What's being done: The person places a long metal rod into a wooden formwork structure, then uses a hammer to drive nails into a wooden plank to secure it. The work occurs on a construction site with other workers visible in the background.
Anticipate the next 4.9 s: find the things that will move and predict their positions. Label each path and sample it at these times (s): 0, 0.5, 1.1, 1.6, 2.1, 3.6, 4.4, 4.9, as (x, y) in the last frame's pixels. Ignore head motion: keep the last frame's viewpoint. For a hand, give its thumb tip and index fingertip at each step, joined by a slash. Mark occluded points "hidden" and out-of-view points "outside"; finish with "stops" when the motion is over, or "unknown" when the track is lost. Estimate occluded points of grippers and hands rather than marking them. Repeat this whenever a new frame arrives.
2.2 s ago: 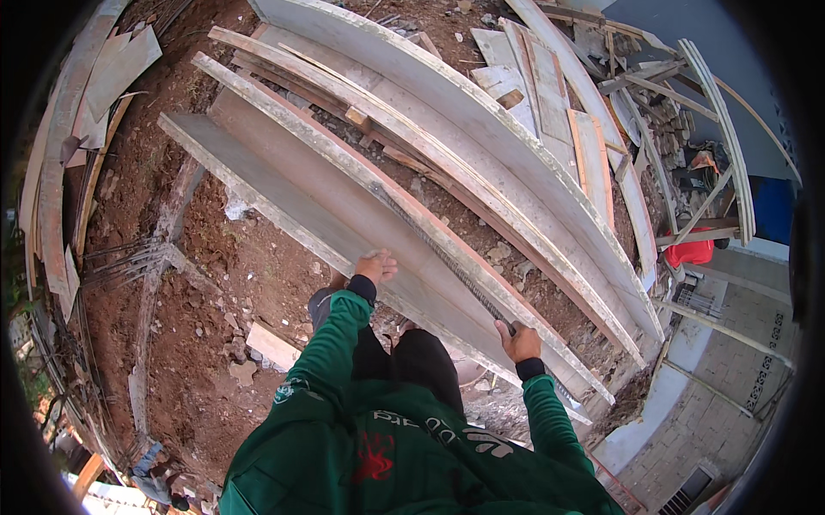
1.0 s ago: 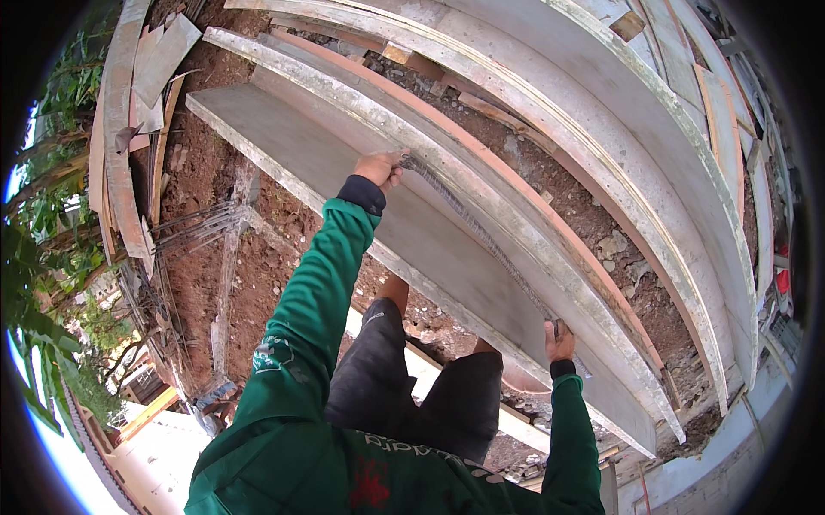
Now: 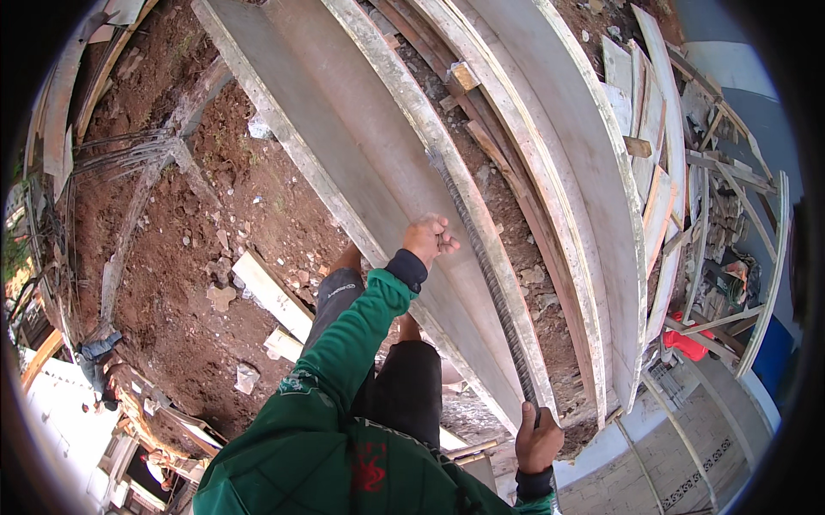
ribbed steel pry bar: (500, 303) (503, 304) (483, 280) (462, 253) (459, 247) (474, 251) (441, 210) (446, 233)
left hand: (438, 221)/(445, 222) (482, 208)/(478, 222) (429, 166)/(435, 184) (415, 129)/(422, 127) (409, 127)/(414, 128) (428, 155)/(438, 164) (392, 77)/(391, 84) (352, 149)/(362, 142)
right hand: (528, 405)/(532, 422) (528, 412)/(532, 428) (504, 357)/(511, 368) (487, 323)/(494, 329) (484, 317)/(493, 319) (499, 358)/(509, 366) (470, 281)/(478, 283) (477, 329)/(481, 341)

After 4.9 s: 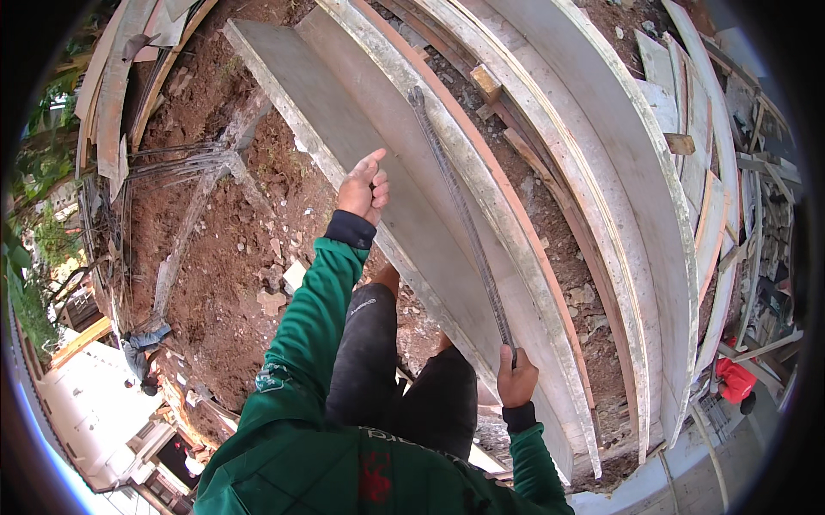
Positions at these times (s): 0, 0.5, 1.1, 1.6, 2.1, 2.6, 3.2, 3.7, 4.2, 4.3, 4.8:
ribbed steel pry bar: (477, 245) (481, 209) (471, 203) (451, 186) (451, 188) (378, 75) (387, 81) (411, 98) (400, 104) (399, 104) (392, 56)
small bunch of nails: hidden hidden hidden hidden (341, 139) hidden hidden hidden hidden hidden (272, 21)
left hand: (373, 160)/(384, 153) (409, 123)/(437, 133) (371, 80)/(389, 95) (370, 45)/(373, 47) (338, 118)/(351, 115) (345, 40)/(370, 46) (350, 32)/(366, 39) outside outside outside (261, 8)/(268, 12)
right hand: (505, 348)/(510, 361) (517, 336)/(531, 353) (487, 298)/(502, 314) (475, 273)/(481, 274) (477, 302)/(492, 313) (405, 153)/(426, 154) (398, 159)/(418, 165) (426, 172)/(445, 183) (417, 183)/(433, 196) (416, 184)/(431, 199) (395, 129)/(420, 159)

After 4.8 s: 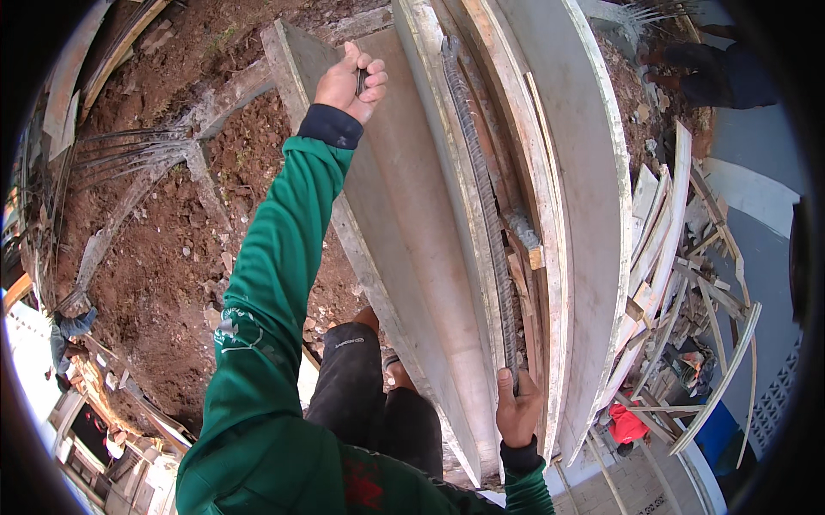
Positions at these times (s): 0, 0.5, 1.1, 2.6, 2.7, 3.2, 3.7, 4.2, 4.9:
ribbed steel pry bar: (496, 245) (544, 225) (474, 222) (401, 285) (406, 321) (431, 404) (412, 463) (355, 470) (368, 447)
small bunch of nails: (360, 81) hidden hidden (379, 141) (379, 208) (414, 363) (436, 441) hidden hidden
left hand: (348, 45)/(360, 64) (479, 108)/(499, 137) (448, 91)/(458, 108) (389, 112)/(396, 127) (390, 181)/(397, 185) (430, 348)/(434, 341) (450, 436)/(446, 436) (432, 444)/(424, 431) (412, 356)/(409, 344)
right hand: (504, 371)/(507, 386) (579, 370)/(580, 348) (478, 303)/(490, 294) (429, 377)/(438, 383) (430, 404)/(438, 408) (417, 462)/(417, 467) (372, 500)/(361, 500) (328, 475)/(313, 470) (355, 448)/(347, 447)

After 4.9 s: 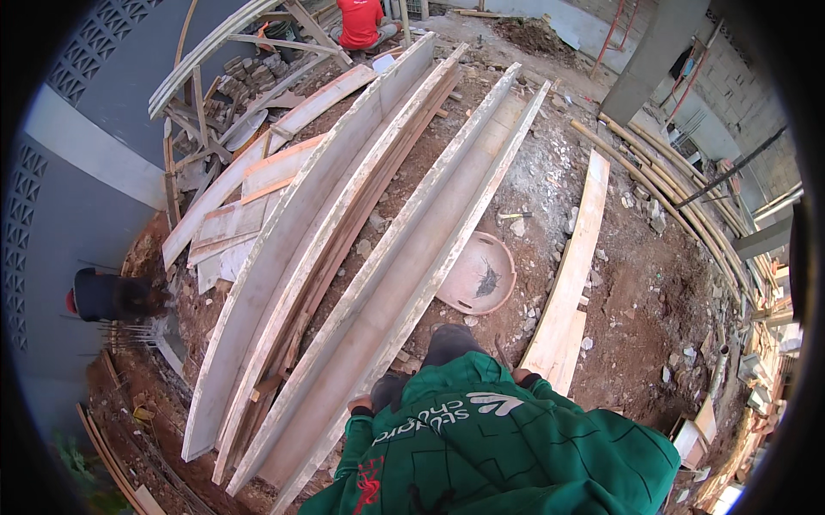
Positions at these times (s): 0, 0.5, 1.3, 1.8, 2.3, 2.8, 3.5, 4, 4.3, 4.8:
ribbed steel pry bar: (501, 357) (485, 351) hidden hidden (536, 320) hidden hidden hidden hidden hidden
left hand: (369, 395)/(368, 397) (350, 396)/(353, 399) (354, 393)/(358, 395) (379, 370)/(377, 375) (389, 368)/(392, 370) (398, 345)/(401, 348) (408, 312)/(409, 315) (428, 306)/(429, 306) (445, 295)/(449, 294) (473, 282)/(473, 284)
right hand: (505, 372)/(506, 382) (487, 372)/(491, 381) (496, 402)/(500, 411) (529, 362)/(534, 373) (540, 346)/(546, 352) (531, 383)/(532, 388) (514, 409)/(512, 414) (516, 404)/(512, 408) (509, 407)/(507, 411) (504, 409)/(499, 413)

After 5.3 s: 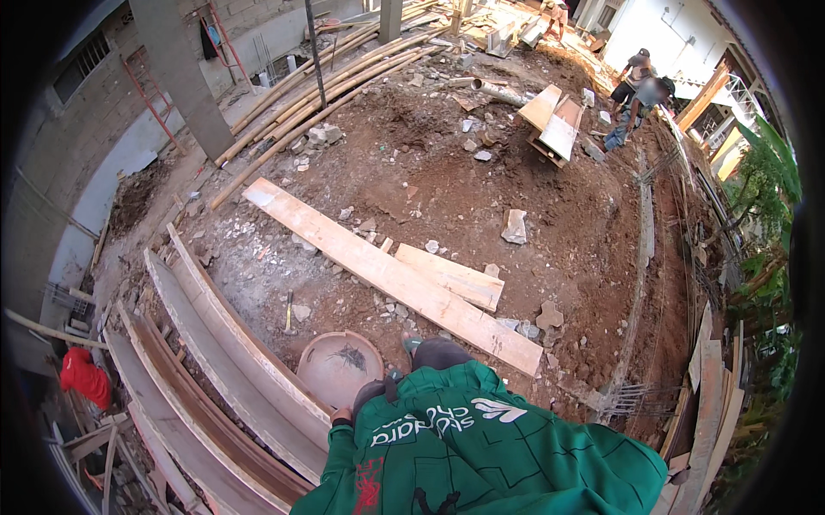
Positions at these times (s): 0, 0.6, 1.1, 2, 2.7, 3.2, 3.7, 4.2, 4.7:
ribbed steel pry bar: hidden hidden hidden (311, 176) (294, 187) (303, 169) (329, 205) (354, 238) (345, 228)
left hand: (341, 402)/(342, 409) (341, 390)/(345, 391) (336, 328)/(340, 331) (310, 306)/(312, 308) (316, 302)/(316, 304) (315, 292)/(315, 295) (313, 288)/(312, 292) (311, 264)/(311, 267) (336, 223)/(342, 228)
right hand: (477, 385)/(480, 388) (479, 343)/(483, 346) (457, 265)/(462, 270) (371, 213)/(373, 215) (352, 214)/(358, 217) (349, 199)/(353, 202) (366, 237)/(369, 236) (384, 264)/(390, 266) (377, 258)/(383, 260)

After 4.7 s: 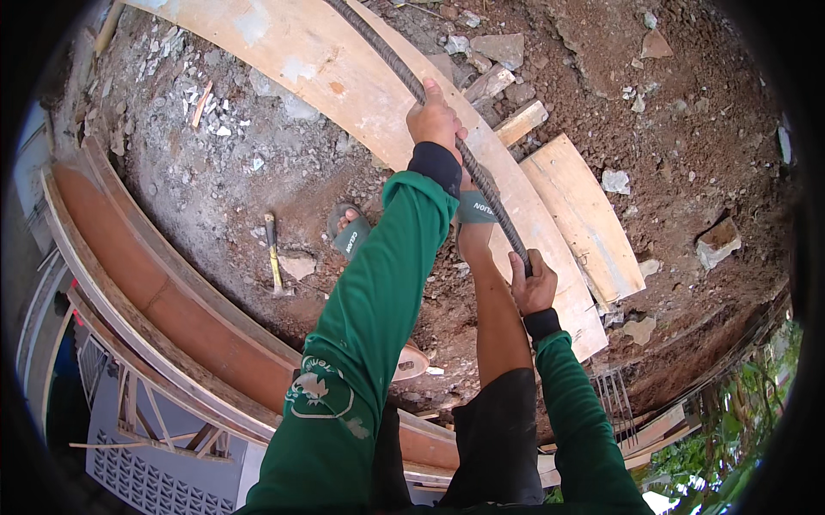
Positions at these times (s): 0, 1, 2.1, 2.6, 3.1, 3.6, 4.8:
ribbed steel pry bar: (462, 152) (249, 491) (163, 369) (159, 337) stops
yellow-handled claw hammer: (273, 255) (273, 255) (273, 255) (273, 255) (291, 253) (278, 275) hidden
left hand: (426, 78)/(443, 103) (226, 339)/(241, 318) (379, 398)/(383, 390) (353, 401)/(358, 395) (348, 404)/(356, 398) (363, 397)/(372, 388) (297, 370)/(309, 363)
right hand: (514, 256)/(524, 264) (574, 401)/(600, 400) (302, 239)/(328, 225) (285, 227)/(267, 220) (293, 221)/(288, 222) (297, 249)/(290, 238) (583, 205)/(581, 191)

